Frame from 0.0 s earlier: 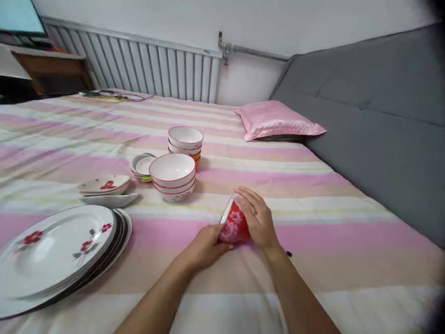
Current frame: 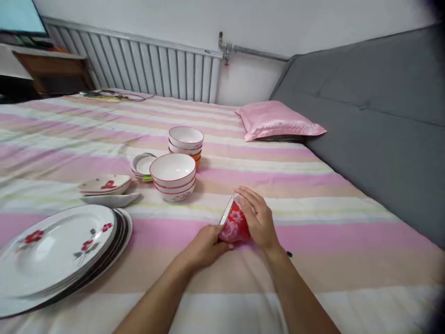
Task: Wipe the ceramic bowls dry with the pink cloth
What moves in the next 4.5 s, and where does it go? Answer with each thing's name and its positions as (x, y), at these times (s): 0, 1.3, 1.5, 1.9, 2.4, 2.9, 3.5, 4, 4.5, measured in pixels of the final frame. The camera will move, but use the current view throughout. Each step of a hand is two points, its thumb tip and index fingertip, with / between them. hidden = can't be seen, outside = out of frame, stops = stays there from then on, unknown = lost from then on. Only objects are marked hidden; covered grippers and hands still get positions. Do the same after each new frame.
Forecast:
red floral ceramic bowl: (235, 223) (241, 234) (242, 232) (222, 230) (227, 226) (229, 224) (219, 231) (227, 228) (233, 225)
pale pink cloth: (238, 199) (245, 207) (247, 206) (232, 208) (234, 206) (238, 202) (228, 205) (230, 205) (243, 200)
left hand: (234, 248)/(229, 249) (234, 268)/(229, 262) (235, 260)/(237, 256) (228, 229)/(226, 225) (229, 228)/(227, 224) (233, 239)/(230, 227) (231, 231)/(228, 228) (231, 231)/(230, 225) (232, 251)/(232, 233)
right hand: (241, 201)/(234, 191) (244, 201)/(234, 198) (248, 197)/(238, 195) (227, 218)/(217, 210) (233, 211)/(223, 201) (240, 206)/(231, 194) (219, 224)/(208, 215) (219, 224)/(207, 215) (246, 197)/(237, 190)

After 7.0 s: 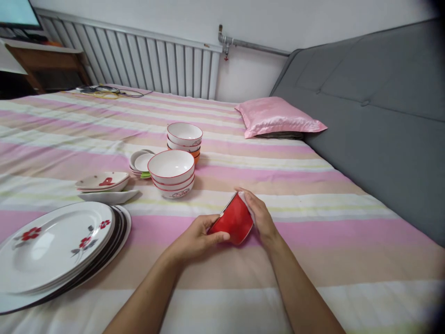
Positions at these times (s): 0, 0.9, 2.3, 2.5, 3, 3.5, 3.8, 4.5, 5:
red floral ceramic bowl: (234, 221) (233, 216) (231, 223) (231, 223) (218, 224) (219, 224) (223, 230) (217, 225) (224, 233)
pale pink cloth: (245, 201) (243, 191) (237, 203) (239, 200) (231, 201) (227, 202) (229, 211) (228, 211) (232, 216)
left hand: (234, 236)/(231, 237) (230, 236)/(230, 225) (233, 236)/(230, 237) (234, 251)/(231, 238) (226, 235)/(218, 239) (228, 237)/(226, 238) (231, 243)/(227, 245) (228, 242)/(218, 242) (233, 253)/(228, 252)
right hand: (245, 196)/(235, 188) (247, 194)/(239, 185) (237, 202)/(224, 193) (244, 196)/(231, 189) (216, 228)/(203, 220) (221, 221)/(209, 210) (223, 219)/(218, 198) (214, 235)/(211, 213) (226, 220)/(217, 204)

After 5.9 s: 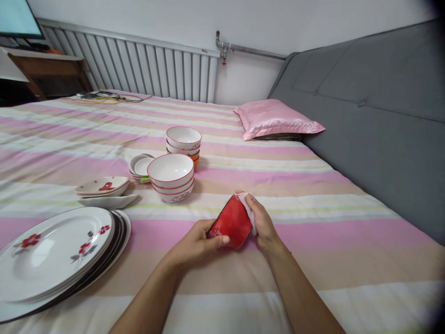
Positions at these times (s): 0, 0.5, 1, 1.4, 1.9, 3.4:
red floral ceramic bowl: (232, 223) (214, 210) (206, 209) (209, 210) (211, 202) (219, 213)
pale pink cloth: (248, 210) (246, 204) (227, 208) (237, 210) (240, 212) (271, 192)
left hand: (232, 238)/(232, 240) (210, 208)/(213, 201) (204, 203)/(207, 196) (207, 204)/(208, 196) (223, 226)/(224, 230) (211, 205)/(211, 200)
right hand: (247, 194)/(238, 193) (254, 196)/(250, 184) (229, 222)/(219, 202) (237, 216)/(231, 212) (248, 194)/(239, 194) (259, 196)/(280, 177)

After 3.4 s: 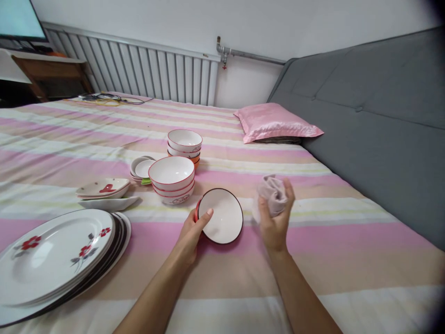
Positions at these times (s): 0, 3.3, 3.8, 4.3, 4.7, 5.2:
red floral ceramic bowl: (220, 216) (229, 243) (230, 243) (231, 240) (211, 286) (200, 290)
pale pink cloth: (271, 196) (218, 268) (218, 268) (219, 265) (194, 315) (204, 319)
right hand: (260, 199)/(280, 180) (212, 274)/(212, 247) (212, 274)/(212, 247) (213, 273)/(212, 249) outside/(184, 312) (213, 315)/(204, 298)

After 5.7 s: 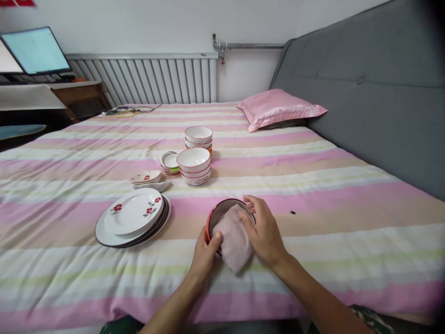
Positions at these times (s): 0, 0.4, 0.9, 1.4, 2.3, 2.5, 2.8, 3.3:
red floral ceramic bowl: (227, 224) (233, 223) (233, 223) (232, 224) (236, 226) (237, 223) (235, 222) (234, 217)
pale pink cloth: (234, 239) (233, 239) (233, 243) (241, 238) (236, 232) (234, 248) (231, 253) (234, 231)
right hand: (243, 211)/(240, 199) (223, 271)/(222, 229) (229, 263)/(217, 238) (239, 249)/(238, 249) (236, 241)/(229, 228) (232, 254)/(220, 238) (227, 266)/(217, 241) (246, 243)/(229, 230)

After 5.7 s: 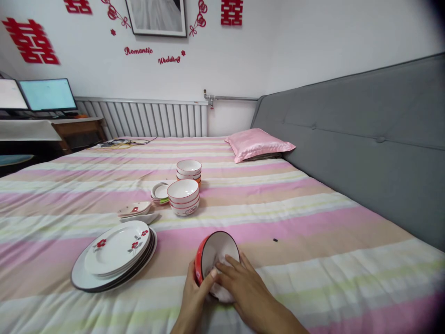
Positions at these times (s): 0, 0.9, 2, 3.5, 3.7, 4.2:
red floral ceramic bowl: (218, 262) (217, 253) (216, 254) (230, 270) (229, 276) (214, 267)
pale pink cloth: (220, 283) (216, 284) (213, 289) (254, 240) (228, 246) (215, 246)
left hand: (213, 268)/(206, 254) (217, 274)/(206, 250) (210, 273)/(204, 252) (228, 293)/(215, 253) (227, 293)/(216, 255) (216, 284)/(208, 255)
right hand: (230, 293)/(208, 275) (213, 305)/(205, 275) (214, 291)/(202, 275) (258, 213)/(243, 207) (244, 220)/(237, 207) (245, 244)/(224, 234)

